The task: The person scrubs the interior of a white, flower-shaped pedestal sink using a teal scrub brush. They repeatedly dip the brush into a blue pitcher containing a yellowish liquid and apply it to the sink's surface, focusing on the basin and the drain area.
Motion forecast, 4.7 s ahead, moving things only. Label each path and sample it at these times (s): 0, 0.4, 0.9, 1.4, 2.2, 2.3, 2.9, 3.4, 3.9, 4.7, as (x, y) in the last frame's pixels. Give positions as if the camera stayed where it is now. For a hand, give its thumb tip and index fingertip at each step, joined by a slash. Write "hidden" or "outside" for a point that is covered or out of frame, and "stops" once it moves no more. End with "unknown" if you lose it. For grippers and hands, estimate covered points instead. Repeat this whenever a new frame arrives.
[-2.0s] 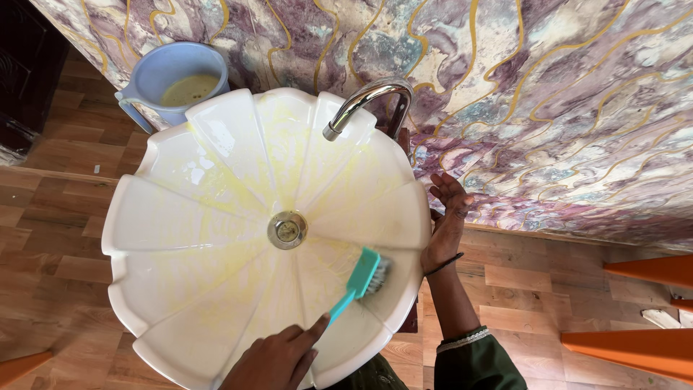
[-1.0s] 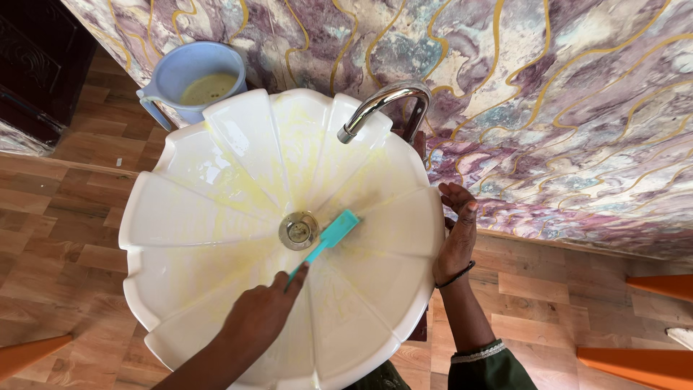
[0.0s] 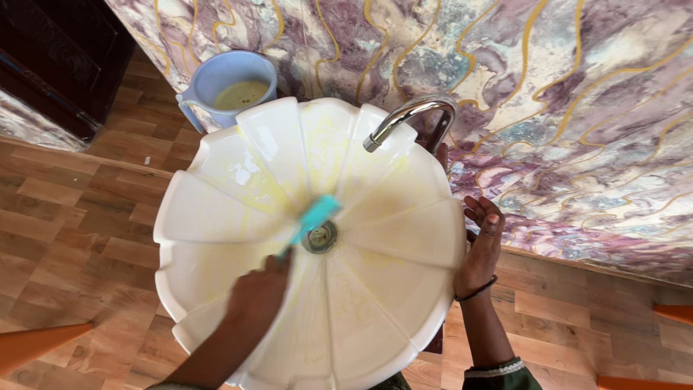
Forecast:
teal scrub brush: (303, 230) (304, 207) (266, 216) (294, 244) (306, 237) (326, 251) (384, 331) (363, 336) (331, 313) (226, 256)
left hand: (270, 277)/(284, 245) (284, 254)/(292, 228) (246, 266)/(254, 237) (270, 287)/(279, 259) (282, 290)/(294, 256) (301, 296)/(310, 264) outside/(355, 354) outside/(329, 354) (281, 376)/(304, 332) (221, 297)/(218, 282)
right hand: (497, 215)/(482, 197) (503, 218)/(487, 197) (501, 216)/(488, 196) (501, 209)/(486, 189) (501, 211)/(485, 193) (500, 211)/(483, 192) (501, 212)/(483, 192) (504, 211)/(486, 190) (505, 212)/(489, 192) (431, 209)/(464, 189)

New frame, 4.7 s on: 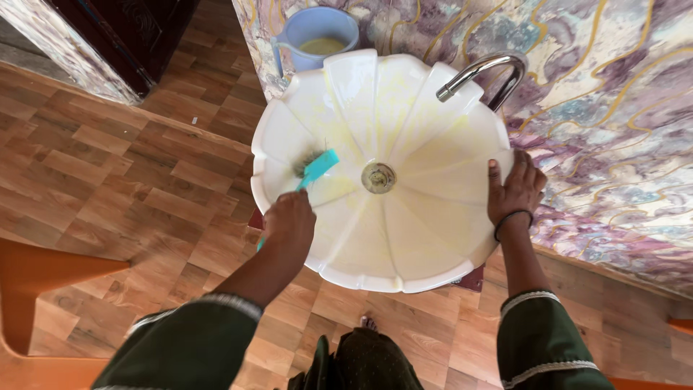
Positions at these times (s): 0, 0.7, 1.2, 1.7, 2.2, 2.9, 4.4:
teal scrub brush: (305, 181) (348, 221) (320, 207) (300, 174) (295, 141) (359, 188) (375, 161)
left hand: (298, 215)/(296, 203) (355, 260)/(345, 241) (332, 269)/(328, 254) (305, 218)/(301, 196) (296, 180)/(291, 159) (356, 222)/(353, 209) (359, 186)/(364, 167)
right hand: (491, 162)/(520, 151) (490, 168)/(506, 145) (486, 166)/(504, 147) (487, 169)/(503, 147) (492, 171)/(508, 150) (502, 173)/(514, 151) (501, 179)/(516, 159)

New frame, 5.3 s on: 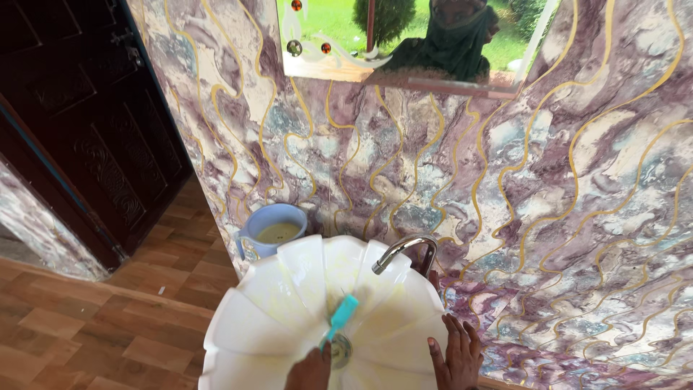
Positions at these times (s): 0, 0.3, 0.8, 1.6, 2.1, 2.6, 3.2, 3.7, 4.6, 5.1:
teal scrub brush: (334, 328) (298, 284) (306, 291) (315, 324) (307, 290) (308, 278) (337, 302) (349, 337) (350, 331) (351, 323)
left hand: (300, 339)/(307, 317) (284, 326)/(291, 302) (286, 332)/(296, 304) (286, 354)/(306, 326) (283, 330)/(288, 304) (295, 316)/(285, 313) (316, 333)/(313, 326) (363, 371)/(372, 367) (253, 284)/(236, 292) (257, 284)/(236, 292)
right hand: (431, 338)/(446, 315) (433, 337)/(450, 317) (435, 340)/(455, 321) (434, 330)/(450, 312) (436, 330)/(450, 317) (439, 330)/(452, 315) (438, 331)/(455, 314) outside/(365, 358) outside/(374, 371) (371, 376)/(376, 359)

